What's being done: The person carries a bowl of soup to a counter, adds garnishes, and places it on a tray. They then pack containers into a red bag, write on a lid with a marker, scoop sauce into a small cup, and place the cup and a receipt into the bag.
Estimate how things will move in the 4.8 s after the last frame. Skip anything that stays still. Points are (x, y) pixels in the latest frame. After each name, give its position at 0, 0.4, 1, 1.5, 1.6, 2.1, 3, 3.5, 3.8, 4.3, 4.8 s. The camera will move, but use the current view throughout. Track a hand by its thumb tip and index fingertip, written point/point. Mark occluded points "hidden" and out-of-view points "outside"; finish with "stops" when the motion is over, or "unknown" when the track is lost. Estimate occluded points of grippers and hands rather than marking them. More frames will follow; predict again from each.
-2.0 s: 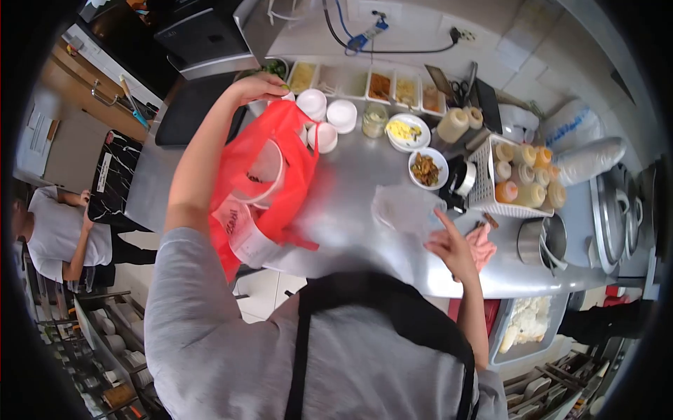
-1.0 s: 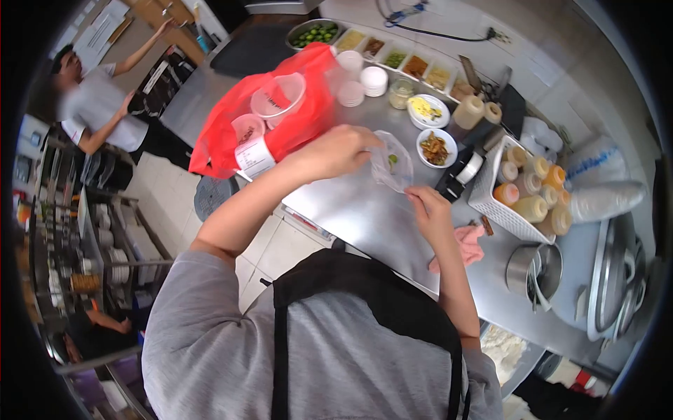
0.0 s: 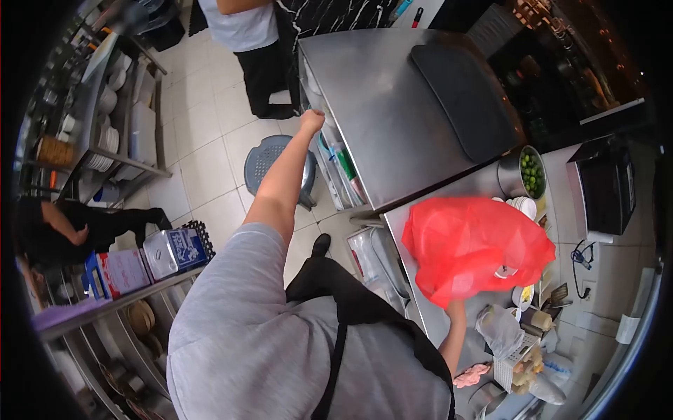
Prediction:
small clear plastic bag: (498, 329) (498, 329) (498, 329) (498, 329) (498, 329) (498, 329) (498, 326) (488, 325) (491, 327) (479, 301) (471, 332)
red sauce packet: hidden hidden hidden hidden hidden (343, 52) (512, 342) (501, 347) (492, 350) hidden hidden
left hand: (323, 114)/(323, 111) (338, 102)/(338, 90) (343, 109)/(345, 98) (337, 103)/(337, 94) (332, 106)/(333, 98) (341, 43)/(338, 45) (521, 331)/(529, 323) (519, 344)/(518, 342) (521, 337)/(521, 331) (471, 323)/(484, 315) (475, 329)/(482, 328)
right hand: (439, 289)/(445, 282) (442, 287)/(448, 282) (451, 279)/(455, 275) (450, 288)/(456, 283) (448, 293)/(452, 290) (500, 308)/(502, 309) (512, 347)/(511, 345) (500, 326)/(497, 320) (508, 341)/(510, 333) (485, 338)/(488, 332) (476, 332)/(480, 332)

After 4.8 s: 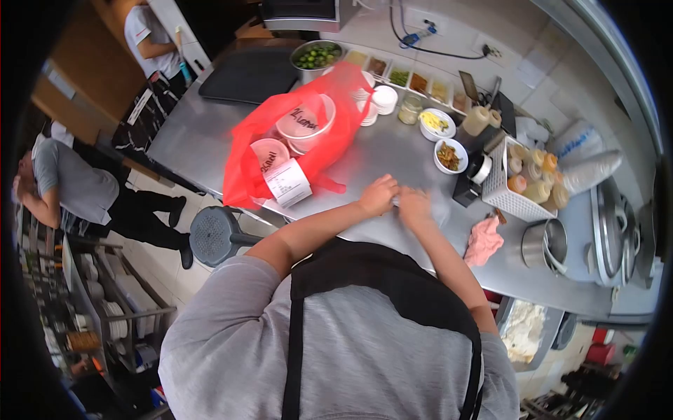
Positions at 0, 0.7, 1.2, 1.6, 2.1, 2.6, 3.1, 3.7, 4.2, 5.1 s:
small clear plastic bag: (419, 205) (456, 193) (429, 171) (432, 192) (428, 170) (444, 198) (420, 170) (298, 151) (283, 171) (297, 167)
small green lime: hidden hidden hidden (451, 208) (418, 189) (437, 211) (401, 204) hidden hidden hidden
white paper receipt: (287, 183) (287, 183) (287, 183) (287, 183) (287, 183) (287, 183) (287, 183) (271, 200) (273, 208) (285, 199)
left hand: (394, 196)/(401, 188) (455, 172)/(449, 173) (422, 167)/(422, 163) (425, 184)/(431, 175) (429, 151)/(436, 142) (455, 175)/(456, 171) (406, 177)/(406, 171) (302, 187)/(299, 181) (312, 202)/(312, 197) (273, 204)/(262, 200)
right hand: (399, 197)/(404, 193) (434, 180)/(432, 172) (432, 166)/(426, 171) (443, 174)/(441, 164) (440, 171)/(446, 160) (462, 159)/(461, 158) (411, 166)/(409, 159) (305, 145)/(300, 144) (304, 163)/(302, 161) (301, 191)/(302, 198)

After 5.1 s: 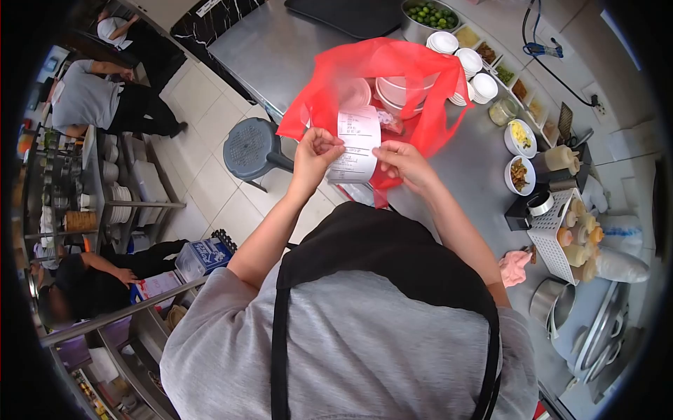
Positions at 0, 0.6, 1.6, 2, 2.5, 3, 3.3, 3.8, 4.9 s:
left hand: (342, 146)/(331, 138) (339, 160)/(342, 157) (325, 137)/(336, 132) (339, 129)/(343, 126) (340, 128)/(343, 127) (336, 123)/(342, 123) (338, 126)/(341, 125) (333, 122)/(344, 122) (284, 118)/(288, 116)
right hand: (379, 145)/(375, 152) (382, 136)/(383, 139) (381, 147)/(379, 148) (378, 150)/(378, 151) (378, 149)/(378, 151) (378, 151)/(378, 153) (377, 151)/(377, 154) (377, 151)/(377, 152) (455, 112)/(450, 112)

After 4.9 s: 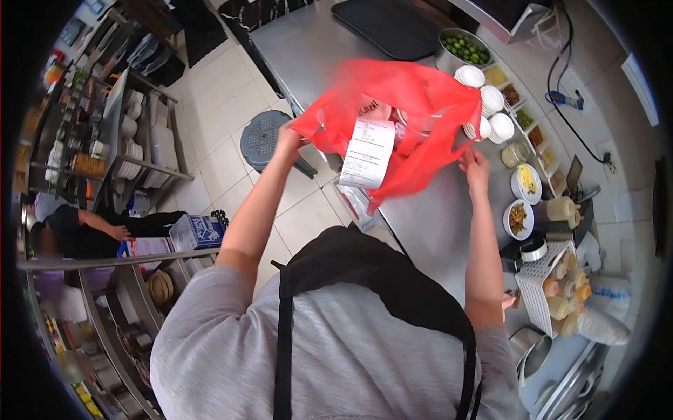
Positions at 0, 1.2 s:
red plastic bag: (391, 124) (287, 41)
white paper receipt: (368, 153) (249, 43)
left hand: (305, 117)/(310, 116) (233, 33)/(237, 34)
right hand: (467, 145)/(462, 144) (310, 42)/(309, 42)

